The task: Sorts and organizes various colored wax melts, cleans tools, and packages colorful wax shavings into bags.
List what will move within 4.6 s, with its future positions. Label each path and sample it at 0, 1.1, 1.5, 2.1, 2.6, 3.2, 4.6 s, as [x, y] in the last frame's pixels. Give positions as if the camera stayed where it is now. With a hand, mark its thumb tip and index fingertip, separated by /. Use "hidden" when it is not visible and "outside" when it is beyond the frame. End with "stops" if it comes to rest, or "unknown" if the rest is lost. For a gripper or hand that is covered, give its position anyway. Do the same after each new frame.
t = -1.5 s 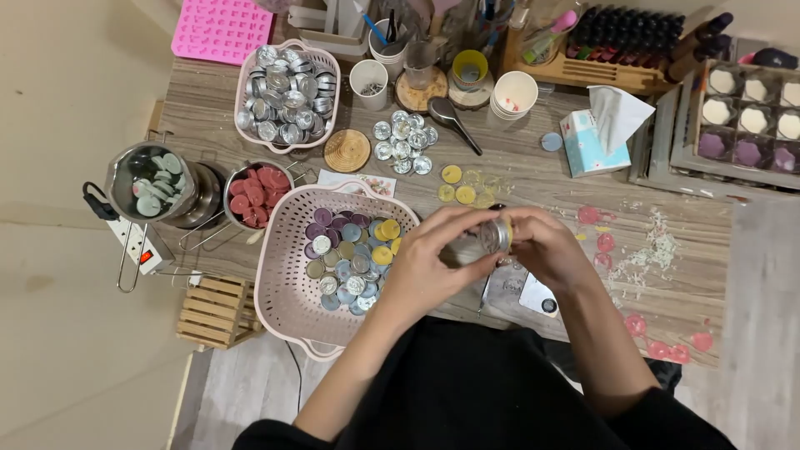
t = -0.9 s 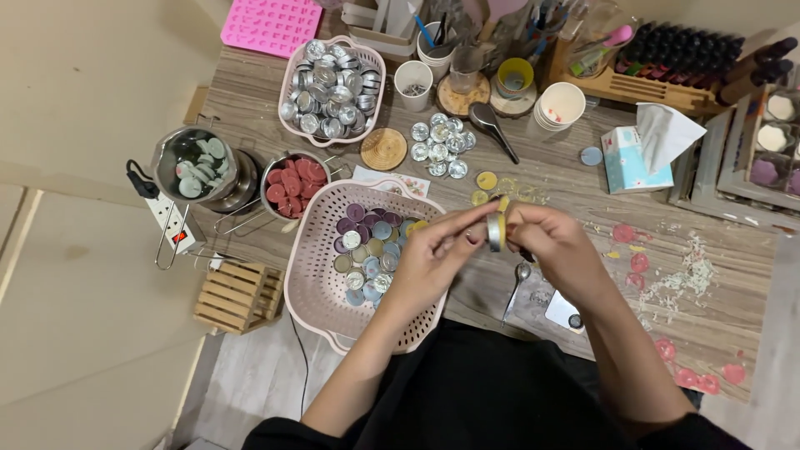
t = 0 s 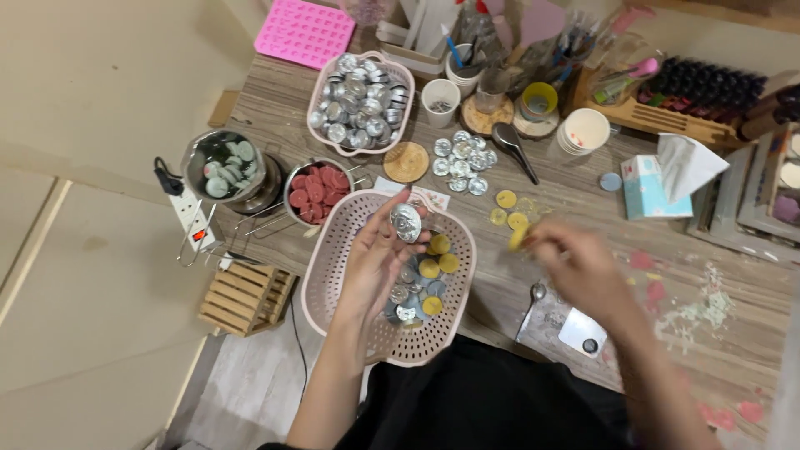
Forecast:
silver tealight cup: [405, 222] [347, 73] hidden hidden hidden hidden hidden
silver tealight cup: [505, 200] [505, 200] [493, 194] [505, 193] [518, 192] [539, 240] hidden
yellow wax disc: [505, 199] [505, 199] [493, 193] [488, 197] [511, 212] [561, 243] hidden
silver tealight cup: [518, 222] [518, 222] [518, 222] [518, 222] [518, 222] [518, 222] [497, 221]
yellow wax disc: [518, 221] [518, 221] [518, 221] [518, 221] [518, 221] [518, 221] [497, 220]
left hand: [389, 225]/[407, 195] [351, 76]/[351, 54] [379, 95]/[376, 71] [348, 226]/[347, 210] [434, 244]/[424, 201] [534, 275]/[543, 224] [423, 220]/[416, 198]
right hand: [536, 243]/[524, 246] [468, 235]/[471, 232] [485, 201]/[503, 199] [488, 200]/[497, 202] [528, 189]/[530, 205] [572, 247]/[562, 254] [488, 230]/[509, 212]

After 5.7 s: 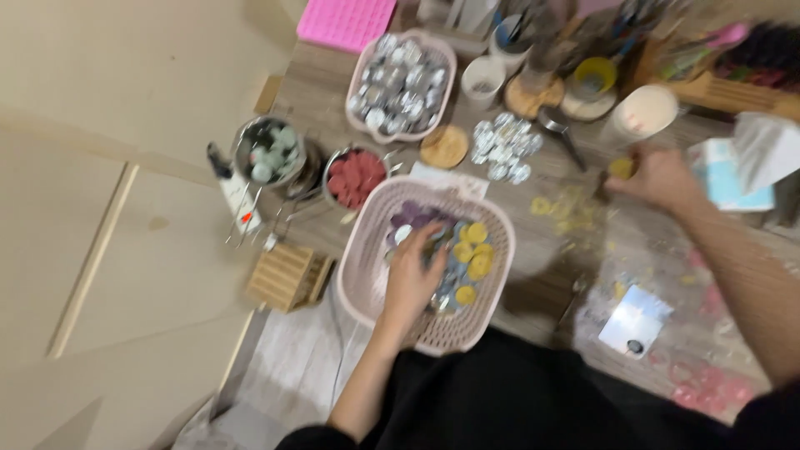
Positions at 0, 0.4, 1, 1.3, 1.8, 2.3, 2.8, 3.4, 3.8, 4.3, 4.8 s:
large pink perforated basket: [425, 265] [425, 265] [425, 265] [425, 265] [425, 265] [425, 265] [418, 264] [449, 220] [224, 16] [256, 26] outside
silver tealight cup: [621, 169] [526, 234] [588, 288] [628, 306] [576, 258] [406, 207] [347, 71] hidden hidden hidden hidden
yellow wax disc: [621, 166] [531, 233] [590, 258] [617, 269] [658, 287] [474, 268] hidden hidden hidden hidden hidden
left hand: [445, 247]/[441, 222] [507, 240]/[517, 224] [591, 305]/[592, 272] [655, 338]/[643, 296] [586, 279]/[585, 240] [412, 219]/[397, 202] [359, 84]/[312, 57] [348, 284]/[363, 263] [166, 97]/[183, 96] [210, 77]/[221, 75] [225, 26]/[253, 53]
right hand: [599, 193]/[624, 167] [528, 247]/[536, 217] [594, 303]/[602, 281] [626, 328]/[623, 303] [668, 297]/[669, 296] [467, 293]/[467, 287] [487, 269]/[509, 249] [554, 214]/[559, 220] [413, 142]/[421, 116] [518, 238]/[536, 230] [463, 282]/[483, 280]

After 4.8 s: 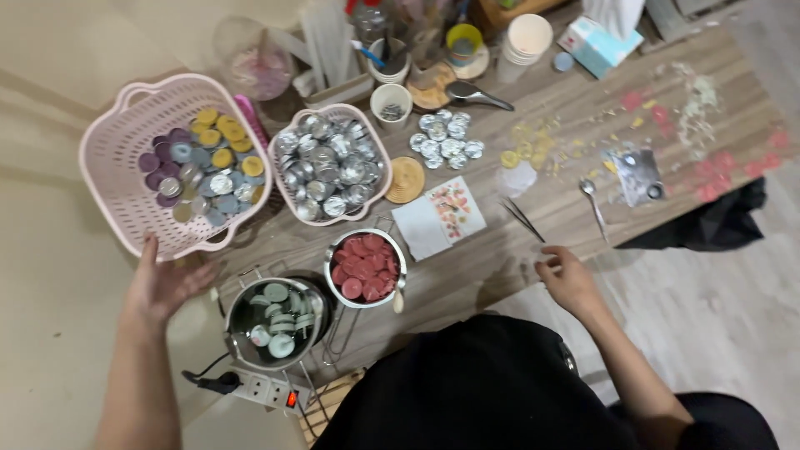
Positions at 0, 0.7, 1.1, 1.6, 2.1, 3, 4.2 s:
blue tissue pack: [599, 45] [599, 45] [595, 63] [631, 41] [636, 47] [616, 53] [616, 53]
white tissue: [615, 13] [604, 18] [581, 28] outside [616, 9] [564, 176] [468, 401]
left hand: [152, 236]/[190, 240] [199, 352]/[181, 333] [453, 365]/[429, 336] [671, 208]/[642, 175] [705, 176]/[678, 146] [630, 145]/[620, 131] [441, 368]/[462, 379]
right hand: [539, 265]/[547, 251] [616, 60]/outside [636, 23]/[638, 12] outside outside [655, 158]/[637, 156] [322, 224]/[322, 217]

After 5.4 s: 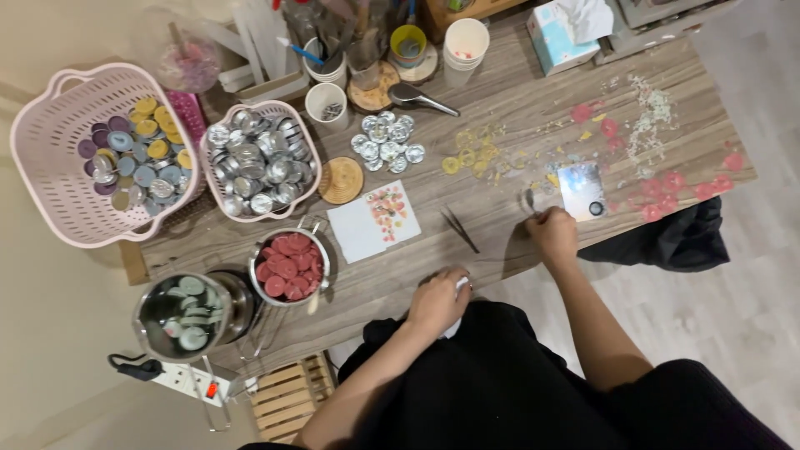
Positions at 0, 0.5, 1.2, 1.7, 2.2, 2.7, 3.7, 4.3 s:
white tissue: [456, 306] [500, 289] [552, 190] [546, 190] [599, 166] [587, 204] [574, 202] [569, 221]
small metal spoon: [531, 206] [566, 200] [625, 166] [636, 153] [614, 188] [616, 209] [624, 247] [554, 190]
left hand: [467, 286]/[465, 275] [491, 251]/[486, 254] [538, 208]/[539, 197] [540, 204]/[540, 203] [593, 202]/[585, 177] [569, 187]/[562, 192] [562, 195]/[559, 175] [569, 222]/[567, 224]
right hand: [533, 219]/[545, 222] [565, 215]/[562, 204] [606, 191]/[589, 202] [623, 170]/[603, 189] [609, 211]/[592, 218] [630, 218]/[614, 217] [624, 197]/[597, 203] [585, 247]/[559, 238]

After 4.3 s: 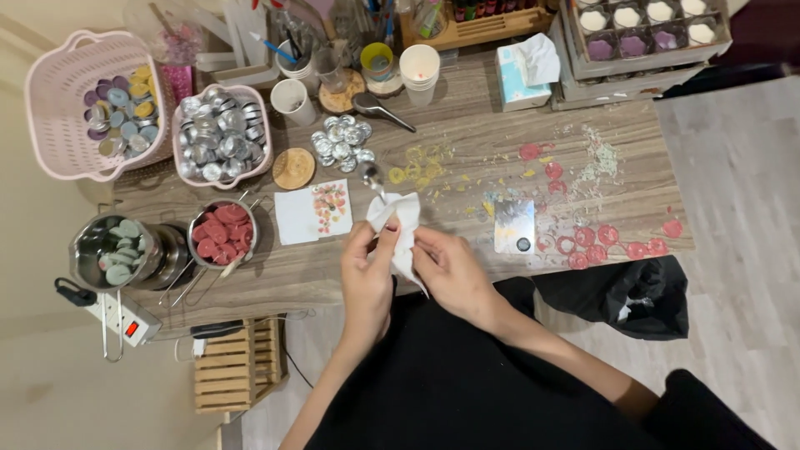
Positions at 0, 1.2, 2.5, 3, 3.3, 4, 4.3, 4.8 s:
white tissue: [398, 231] [376, 264] [390, 273] [368, 256] [351, 253] [397, 276] [425, 272] [433, 260]
small metal spoon: [385, 200] [354, 240] [284, 190] stops
flat metal scraper: [514, 226] [514, 226] [514, 226] [514, 226] [514, 226] [514, 223] [556, 188] [531, 199]
left hand: [391, 230]/[397, 233] [347, 251]/[365, 236] [296, 201]/[283, 192] [369, 243]/[383, 243] [347, 241]/[357, 235] [391, 271]/[399, 267] [419, 268]/[424, 264] [428, 255]/[423, 241]
right hand: [406, 257]/[391, 246] [376, 259]/[370, 248] [396, 272]/[404, 264] [420, 255]/[425, 254] [521, 253]/[528, 245] [532, 239]/[540, 227] [571, 186]/[578, 175] [546, 197]/[540, 182]

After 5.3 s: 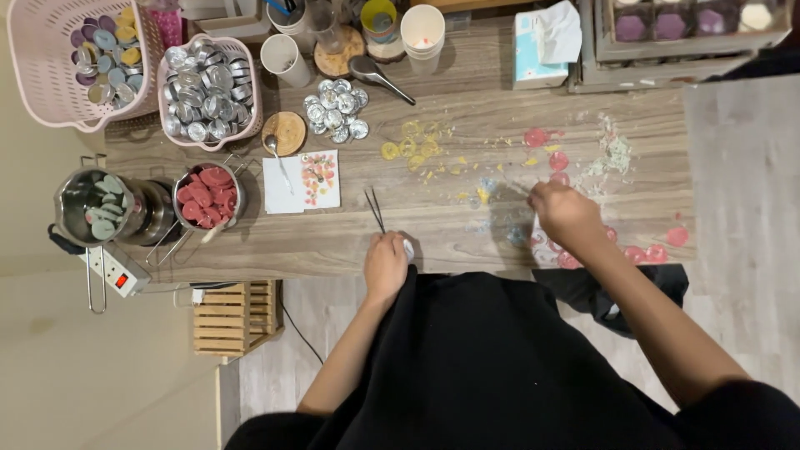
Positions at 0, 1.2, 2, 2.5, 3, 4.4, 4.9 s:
white tissue: [408, 250] [329, 214] [311, 163] [312, 162] [324, 172] [334, 181] [334, 179]
flat metal scraper: [515, 193] [405, 199] [408, 170] [422, 162] [420, 160] [468, 124] [450, 131]
left hand: [398, 236]/[400, 239] [339, 211]/[334, 205] [316, 154]/[309, 152] [320, 153]/[311, 150] [330, 164]/[323, 163] [334, 171]/[325, 173] [334, 169]/[326, 172]
right hand: [530, 203]/[536, 200] [395, 190]/[393, 188] [401, 161]/[397, 162] [414, 150]/[411, 151] [416, 145]/[412, 147] [457, 108]/[464, 108] [438, 114]/[440, 111]

